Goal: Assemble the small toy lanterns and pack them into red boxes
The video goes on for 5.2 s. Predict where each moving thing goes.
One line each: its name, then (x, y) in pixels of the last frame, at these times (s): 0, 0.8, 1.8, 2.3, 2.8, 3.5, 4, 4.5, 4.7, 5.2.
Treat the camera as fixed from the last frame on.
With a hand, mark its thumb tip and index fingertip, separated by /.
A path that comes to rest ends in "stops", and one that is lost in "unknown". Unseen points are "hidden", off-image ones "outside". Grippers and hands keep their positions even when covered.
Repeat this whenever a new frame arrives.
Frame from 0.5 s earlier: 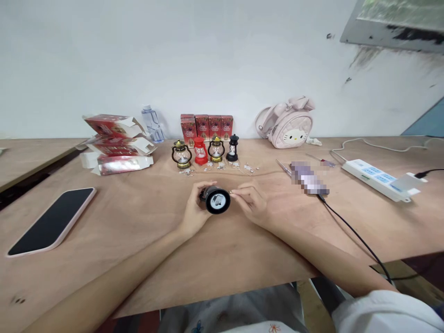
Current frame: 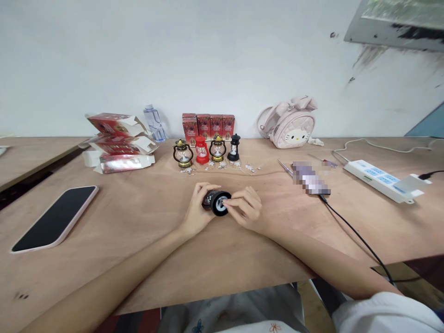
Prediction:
silver button battery: hidden hidden (245, 176) (223, 200) hidden hidden hidden hidden hidden hidden
silver button battery: hidden hidden hidden hidden hidden hidden (232, 186) (232, 185) (229, 194) (224, 203)
right hand: (227, 204)/(225, 205) (247, 175)/(245, 177) (247, 177)/(246, 180) (227, 202)/(225, 202) (248, 176)/(245, 174) unknown

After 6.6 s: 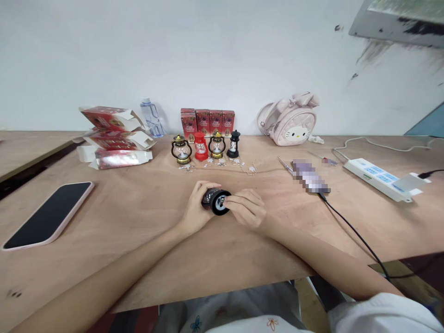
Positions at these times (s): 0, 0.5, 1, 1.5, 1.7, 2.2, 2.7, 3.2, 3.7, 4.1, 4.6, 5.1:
silver button battery: (223, 202) (219, 197) (218, 196) (216, 192) hidden hidden hidden hidden hidden hidden hidden hidden
small white battery cover: (252, 168) (252, 168) (252, 168) (252, 168) (252, 168) (246, 174) (242, 178) (239, 176) (236, 180) (235, 181) (228, 188) (231, 191)
left hand: (223, 205)/(220, 190) (220, 200)/(218, 187) stops
right hand: (230, 207)/(220, 207) (228, 209)/(218, 206) (230, 204)/(222, 195) (233, 200)/(217, 192) (241, 190)/(233, 175) (251, 175)/(247, 173) (245, 180)/(241, 181) (242, 180)/(235, 179) (238, 185)/(234, 184) (240, 184)/(232, 178) (234, 190)/(227, 186) (232, 194)/(225, 196)

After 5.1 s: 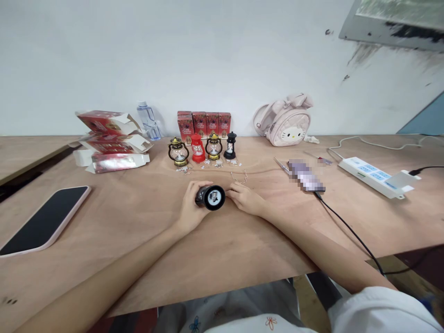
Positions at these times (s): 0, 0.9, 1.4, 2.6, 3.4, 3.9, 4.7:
small white battery cover: (228, 191) (228, 190) (220, 202) (220, 203) (218, 203) (219, 203) hidden
right hand: (229, 195)/(222, 197) (233, 191)/(225, 192) (224, 210)/(219, 211) (222, 214)/(217, 217) (223, 212)/(219, 216) (219, 208)/(224, 193) (219, 208)/(219, 195)

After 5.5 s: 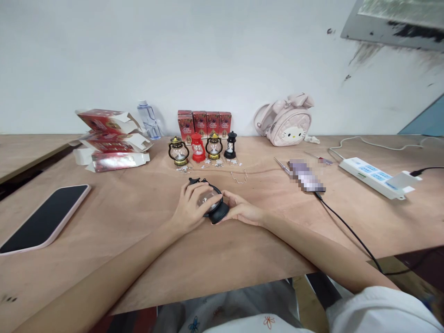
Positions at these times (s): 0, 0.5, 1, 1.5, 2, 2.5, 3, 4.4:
right hand: (220, 224)/(215, 198) (219, 227)/(217, 202) (218, 228)/(216, 203) (217, 227)/(216, 203) (218, 226)/(217, 205) (218, 226)/(217, 203) (250, 170)/(247, 164) unknown

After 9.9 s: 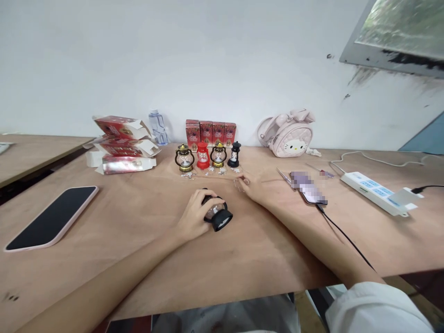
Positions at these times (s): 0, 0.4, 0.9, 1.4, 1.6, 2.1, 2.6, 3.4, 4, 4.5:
black toy lantern with round clear globe: (216, 211) (213, 206) (211, 203) (210, 202) (210, 202) (210, 202) stops
small plastic pull tab: hidden hidden (228, 194) (227, 193) (227, 193) (227, 198) (221, 215) (220, 212) stops
left hand: (212, 213)/(223, 203) (213, 207)/(217, 195) (212, 206)/(214, 192) (211, 205)/(213, 192) (211, 205)/(214, 192) (212, 205)/(213, 192) (210, 206)/(214, 193) stops
right hand: (240, 178)/(234, 179) (234, 192)/(228, 193) (232, 196)/(227, 196) (233, 199)/(227, 200) (234, 199)/(228, 202) (232, 205)/(225, 209) (226, 226)/(222, 232) (225, 218)/(223, 224) (225, 214)/(229, 223) (224, 214)/(229, 222)

